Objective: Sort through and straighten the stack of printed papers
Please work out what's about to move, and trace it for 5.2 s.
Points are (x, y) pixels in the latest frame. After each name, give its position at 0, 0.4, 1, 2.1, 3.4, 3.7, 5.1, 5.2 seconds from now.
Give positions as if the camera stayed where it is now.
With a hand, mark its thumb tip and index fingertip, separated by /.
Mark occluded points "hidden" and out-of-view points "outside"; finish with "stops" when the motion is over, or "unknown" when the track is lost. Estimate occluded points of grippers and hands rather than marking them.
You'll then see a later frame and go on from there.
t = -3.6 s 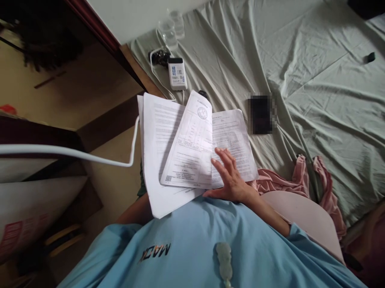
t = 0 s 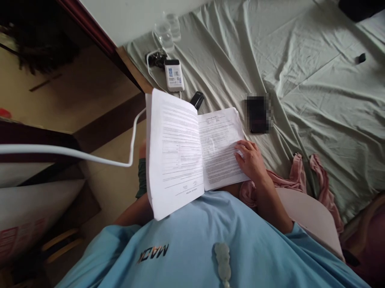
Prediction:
stack of printed papers: (196, 152) (218, 149) (221, 153) (226, 152) stops
right hand: (236, 153)/(232, 148) (243, 147)/(239, 144) (245, 146)/(249, 136) (248, 137)/(245, 138) (214, 112)/(205, 108) (206, 110)/(203, 116) (205, 108)/(197, 108) (205, 109)/(195, 108)

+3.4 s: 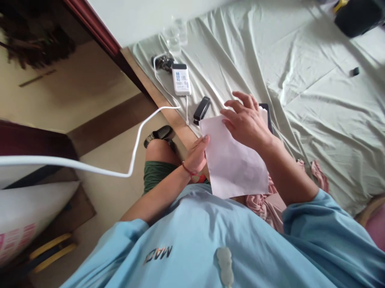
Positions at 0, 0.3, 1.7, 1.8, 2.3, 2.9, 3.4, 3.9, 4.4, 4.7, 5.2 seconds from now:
left hand: (210, 134)/(213, 134) (210, 132)/(215, 133) (212, 132)/(217, 138) (212, 132)/(217, 138) (206, 130)/(215, 130) (209, 131)/(212, 143) (213, 134)/(215, 138) (213, 132)/(213, 140) (214, 134)/(216, 137) stops
right hand: (226, 120)/(217, 115) (219, 117)/(214, 123) (218, 116)/(209, 115) (218, 117)/(207, 115) (217, 118)/(210, 122) (224, 119)/(217, 121) (224, 119)/(217, 121) (224, 116)/(218, 118) (220, 118)/(215, 122) (220, 120)/(216, 121) (219, 121)/(215, 122)

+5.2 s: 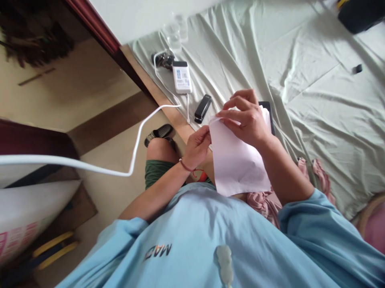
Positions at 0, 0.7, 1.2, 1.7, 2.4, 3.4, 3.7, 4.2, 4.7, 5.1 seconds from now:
stack of printed papers: (239, 155) (241, 154) (244, 153) (244, 152) (243, 153) (243, 151) (242, 150) (226, 138) (226, 133) (219, 141)
left hand: (215, 132)/(219, 135) (216, 131)/(215, 136) (213, 125)/(213, 132) (215, 125)/(217, 131) (212, 124)/(212, 136) (213, 123)/(215, 126) (214, 123)/(216, 126) (192, 119)/(193, 118) (201, 131)/(204, 129) (210, 139)/(207, 136)
right hand: (221, 119)/(217, 120) (221, 117)/(220, 120) (226, 117)/(219, 117) (228, 112)/(222, 116) (223, 113)/(218, 117) (222, 113)/(218, 115) (219, 113)/(213, 114) (247, 131)/(258, 106) (248, 142)/(245, 142) (242, 146)/(247, 150)

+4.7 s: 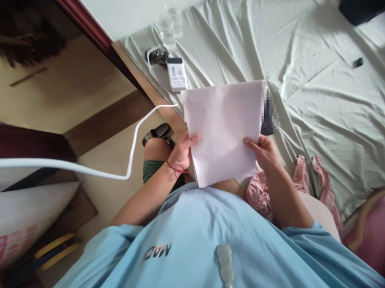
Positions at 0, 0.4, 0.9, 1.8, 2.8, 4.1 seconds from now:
stack of printed papers: (224, 132) (217, 139) (221, 138) (229, 133) (225, 157) (221, 156)
left hand: (197, 130)/(201, 128) (207, 138)/(204, 135) (198, 126)/(201, 126) (205, 127)/(205, 119) (208, 164)/(211, 164) (214, 133)/(214, 130)
right hand: (246, 140)/(243, 140) (240, 145)/(245, 149) (247, 143)/(257, 146) (247, 149)/(246, 147) (239, 161)/(238, 162) (248, 149)/(247, 143)

